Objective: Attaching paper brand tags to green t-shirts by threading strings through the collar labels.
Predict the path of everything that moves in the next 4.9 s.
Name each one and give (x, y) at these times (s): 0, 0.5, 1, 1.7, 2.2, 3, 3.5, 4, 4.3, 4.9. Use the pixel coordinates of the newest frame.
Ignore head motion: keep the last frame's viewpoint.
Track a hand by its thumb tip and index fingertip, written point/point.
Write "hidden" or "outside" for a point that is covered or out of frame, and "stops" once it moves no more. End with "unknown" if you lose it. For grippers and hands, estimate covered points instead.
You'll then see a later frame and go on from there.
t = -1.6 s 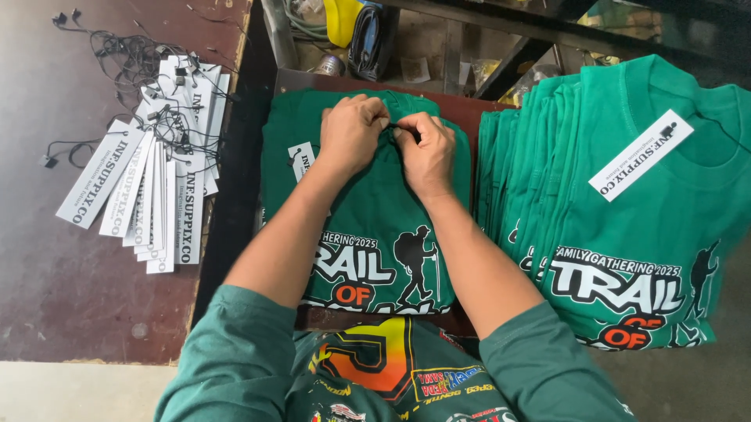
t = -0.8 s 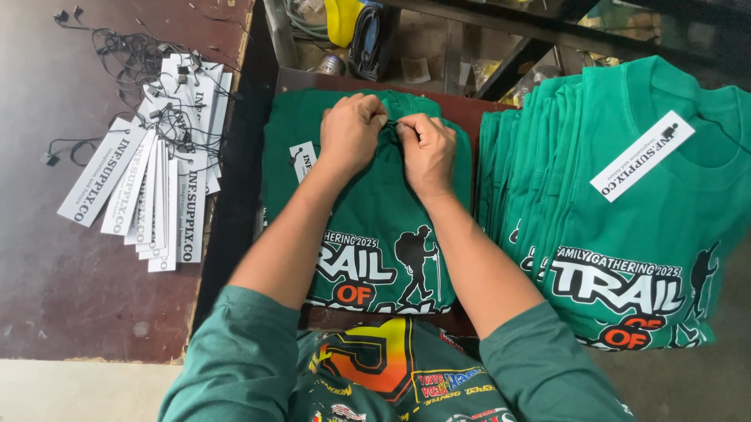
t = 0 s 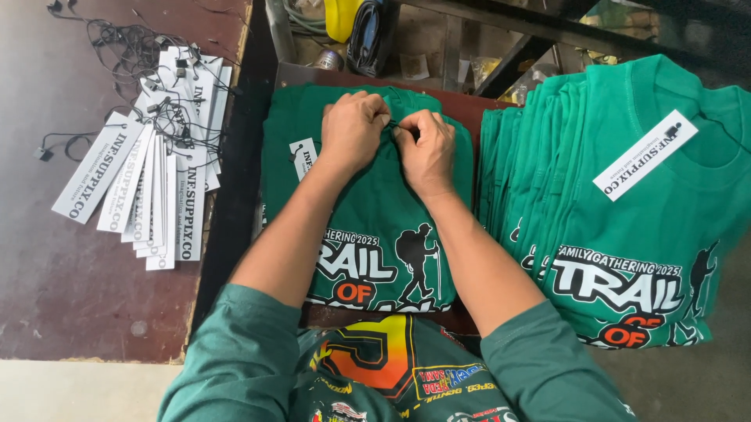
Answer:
right hand: (396, 131)/(404, 129) (396, 129)/(406, 128) (393, 133)/(401, 124) (398, 130)/(407, 124) (399, 129)/(412, 116) (398, 129)/(411, 113) (400, 129)/(403, 125) stops

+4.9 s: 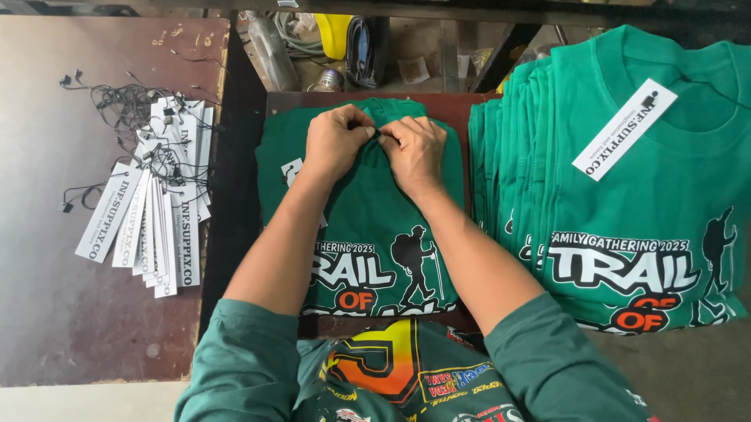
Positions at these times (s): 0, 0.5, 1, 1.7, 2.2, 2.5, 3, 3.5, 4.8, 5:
left hand: (368, 134)/(369, 127) (362, 133)/(364, 126) (368, 134)/(369, 126) (367, 132)/(366, 129) (366, 127)/(366, 120) (366, 130)/(366, 122) (367, 132)/(366, 129) (366, 129)/(361, 127) (359, 122)/(359, 122) (361, 123)/(360, 123)
right hand: (380, 138)/(382, 136) (380, 138)/(382, 137) (380, 138)/(383, 136) (380, 138)/(383, 137) (380, 138)/(384, 138) (379, 137)/(384, 137) (381, 138)/(384, 135) (385, 131)/(390, 122) (379, 132)/(378, 132) (381, 130)/(378, 129)

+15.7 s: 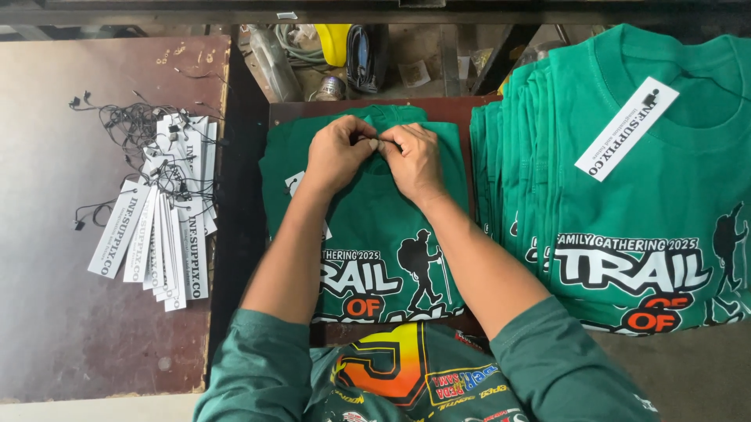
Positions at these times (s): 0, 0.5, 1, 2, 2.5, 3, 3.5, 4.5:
white paper brand tag with black string: (295, 186) (293, 187) (295, 188) (296, 188) (297, 191) (299, 190) (338, 192) (342, 172)
left hand: (370, 144)/(371, 137) (363, 140)/(365, 136) (367, 141)/(371, 134) (371, 141)/(370, 137) (370, 139)/(366, 138) (366, 131)/(365, 129) (384, 131)/(377, 125) (336, 110)/(333, 103)
right hand: (380, 142)/(380, 144) (381, 141)/(384, 143) (378, 143)/(383, 145) (381, 138)/(385, 140) (377, 138)/(384, 146) (403, 128)/(404, 135) (473, 141)/(466, 145) (474, 160)/(473, 167)

